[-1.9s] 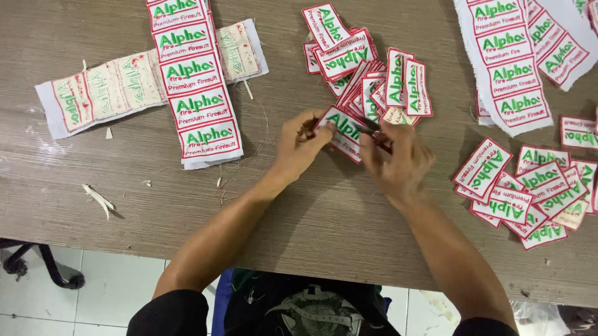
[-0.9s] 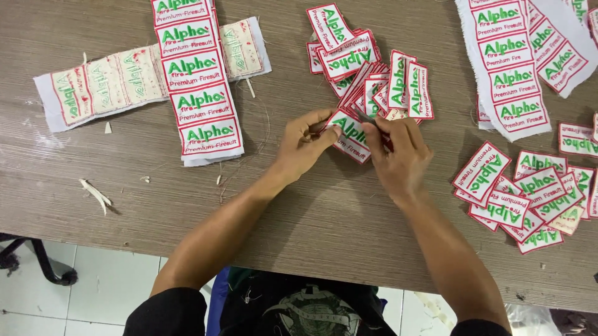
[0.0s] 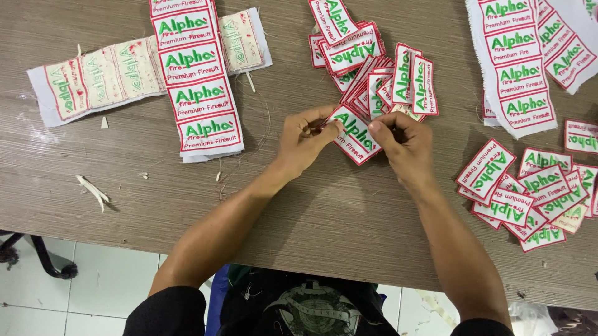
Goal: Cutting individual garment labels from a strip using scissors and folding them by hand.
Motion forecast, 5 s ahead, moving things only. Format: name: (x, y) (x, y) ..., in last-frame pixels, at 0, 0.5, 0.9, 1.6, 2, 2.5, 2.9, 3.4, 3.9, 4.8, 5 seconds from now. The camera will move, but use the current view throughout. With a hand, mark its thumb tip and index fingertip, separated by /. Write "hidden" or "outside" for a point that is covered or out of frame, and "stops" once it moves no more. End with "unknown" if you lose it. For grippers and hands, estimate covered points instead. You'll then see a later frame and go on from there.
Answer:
red-handled thread snips: (397, 134) (403, 130) (382, 134) (380, 136) (384, 139) (369, 136) (377, 135) (367, 136) (374, 136) (375, 137) (372, 132)
left hand: (344, 124)/(346, 108) (344, 124)/(343, 107) (345, 120)/(344, 94) (342, 120)/(343, 93) (345, 122)/(346, 94) (343, 124)/(343, 97) (345, 129)/(339, 89) (342, 123)/(335, 93) (342, 122)/(328, 86) (341, 115)/(321, 83) (338, 115)/(315, 87)
right hand: (371, 119)/(369, 124) (382, 114)/(385, 120) (368, 130)/(384, 128) (366, 131)/(381, 128) (367, 128)/(378, 127) (360, 136)/(377, 127) (362, 131)/(377, 126) (356, 135)/(374, 127) (362, 135)/(382, 129) stops

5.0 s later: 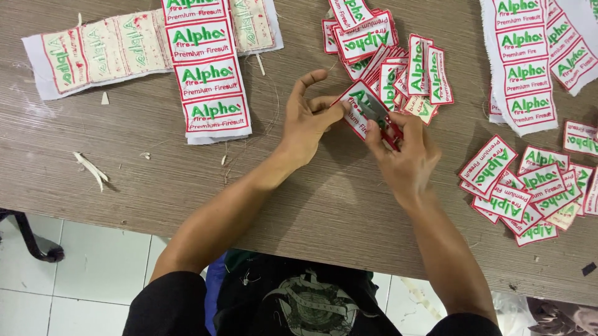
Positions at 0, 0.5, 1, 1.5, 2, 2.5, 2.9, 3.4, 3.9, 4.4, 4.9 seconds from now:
white Alpha label with red border: (364, 112) (365, 115) (365, 124) (376, 137) (371, 140) (364, 136) (363, 132) (354, 134) (354, 133) (351, 130) (348, 131)
red-handled thread snips: (384, 122) (394, 123) (370, 140) (394, 132) (382, 142) (418, 130) (409, 121) (382, 130) (429, 113) (393, 126) (390, 128)
left hand: (351, 103)/(328, 74) (350, 105)/(329, 78) (362, 120)/(350, 84) (365, 130)/(359, 90) (365, 125)/(363, 92) (362, 118)/(366, 101) (366, 127)/(363, 92) (356, 124)/(358, 96) (358, 118)/(357, 103) (360, 116)/(359, 95) (358, 120)/(359, 97)
right hand: (372, 120)/(392, 116) (381, 120)/(397, 117) (368, 116)/(378, 107) (416, 111)/(405, 114) (387, 118)/(381, 119) (419, 124)/(410, 125) (386, 118)/(380, 125) (377, 118)/(375, 111) (419, 103)/(419, 109) (375, 124)/(400, 119) (375, 128)/(397, 124)

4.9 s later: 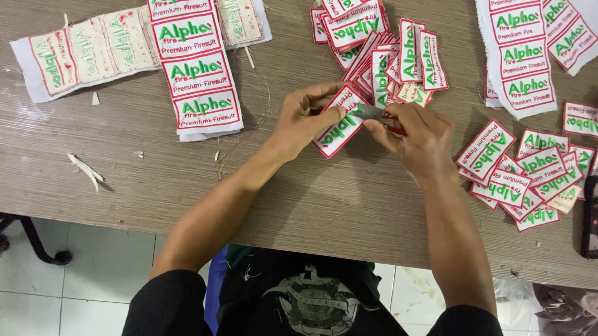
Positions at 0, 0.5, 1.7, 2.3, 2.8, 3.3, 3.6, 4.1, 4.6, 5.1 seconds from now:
white Alpha label with red border: (339, 121) (341, 124) (345, 112) (343, 116) (339, 120) (341, 122) (341, 124) (339, 108) (334, 100) (342, 105)
red-handled thread snips: (381, 117) (394, 103) (420, 87) (405, 107) (400, 110) (408, 113) (424, 94) (401, 101) (389, 114) (389, 125)
left hand: (349, 110)/(349, 86) (348, 111)/(348, 97) (356, 113)/(352, 89) (357, 116)/(356, 92) (349, 123)/(354, 96) (345, 127)/(352, 76) (343, 124)/(352, 73) (364, 117)/(360, 115) (355, 114)/(353, 106) (355, 118)/(353, 116)
right hand: (366, 117)/(389, 112) (380, 109)/(397, 97) (417, 92)/(412, 85) (392, 107)/(408, 97) (382, 110)/(395, 99) (365, 132)/(390, 105) (406, 97)/(389, 110) (365, 121)/(387, 98) (377, 114)/(398, 108) (376, 115)/(377, 105)

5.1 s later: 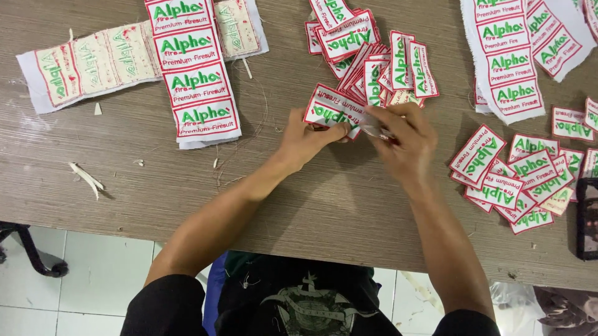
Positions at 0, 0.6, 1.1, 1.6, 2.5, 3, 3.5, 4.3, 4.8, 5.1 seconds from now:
white Alpha label with red border: (335, 111) (334, 109) (326, 103) (327, 104) (335, 111) (335, 111) (346, 135) (345, 137) (341, 136) (343, 145)
red-handled thread snips: (381, 130) (405, 106) (383, 115) (390, 116) (362, 154) (387, 122) stops
left hand: (348, 123)/(347, 121) (347, 119)/(338, 126) (337, 123)/(339, 117) (339, 124)/(338, 113) (344, 131)/(345, 125) (352, 124)/(343, 112) (345, 118)/(342, 106) (346, 118)/(348, 104) (346, 117)/(348, 103) (351, 129)/(355, 116)
right hand: (368, 120)/(369, 110) (399, 116)/(385, 110) (373, 115)/(390, 107) (381, 114)/(387, 115) (364, 152)/(362, 134) (364, 117)/(368, 121) (378, 128)/(390, 116) (369, 117)/(379, 126) (371, 120)/(385, 126) (371, 118)/(380, 125)

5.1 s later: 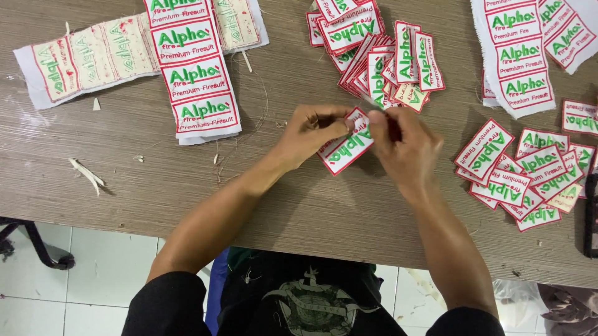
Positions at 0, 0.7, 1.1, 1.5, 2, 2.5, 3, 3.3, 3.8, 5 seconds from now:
white Alpha label with red border: (346, 141) (343, 135) (342, 135) (341, 135) (343, 137) (345, 136) (345, 135) (355, 137) (377, 123) (314, 209)
red-handled thread snips: (387, 119) (389, 117) (384, 118) (387, 122) (389, 114) (386, 121) (383, 124) (400, 122) (444, 116) (394, 261)
left hand: (354, 125)/(358, 112) (351, 115)/(354, 107) (350, 114)/(356, 105) (351, 115)/(354, 104) (352, 115)/(354, 104) (352, 117)/(354, 105) (354, 115)/(355, 105) (349, 117)/(352, 105) (347, 226)/(354, 206) (321, 230)/(323, 218)
right hand: (375, 114)/(384, 121) (381, 113)/(389, 117) (370, 117)/(388, 118) (378, 116)/(379, 130) (385, 113)/(385, 125) (378, 118)/(393, 121) (373, 117)/(384, 128) (365, 125)/(390, 126) (393, 111)/(417, 129) (343, 263)/(375, 229)

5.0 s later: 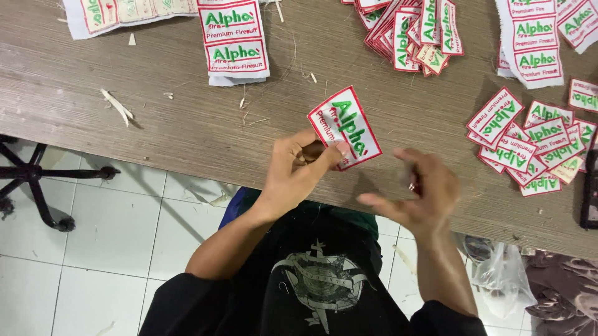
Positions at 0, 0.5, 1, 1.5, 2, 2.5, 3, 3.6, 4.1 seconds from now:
white Alpha label with red border: (345, 128) (338, 126) (344, 133) (343, 136) (341, 139) (339, 140) (336, 141) stops
red-handled thread snips: (413, 183) (386, 182) (378, 178) (393, 177) (390, 180) stops
left hand: (350, 146)/(351, 139) (348, 144)/(345, 134) (352, 147)/(350, 142) (349, 152)/(346, 141) (347, 153)/(349, 141) (348, 153)/(347, 141) (347, 151)/(345, 144) (346, 155)/(345, 145) (343, 155)/(340, 146)
right hand: (364, 187)/(397, 156) (376, 185)/(384, 175) (364, 174)/(382, 175) (378, 173)/(398, 175) (376, 177)/(394, 179) (371, 180)/(389, 180) (377, 179)/(393, 184) (384, 179)/(392, 189) (373, 182)/(392, 185)

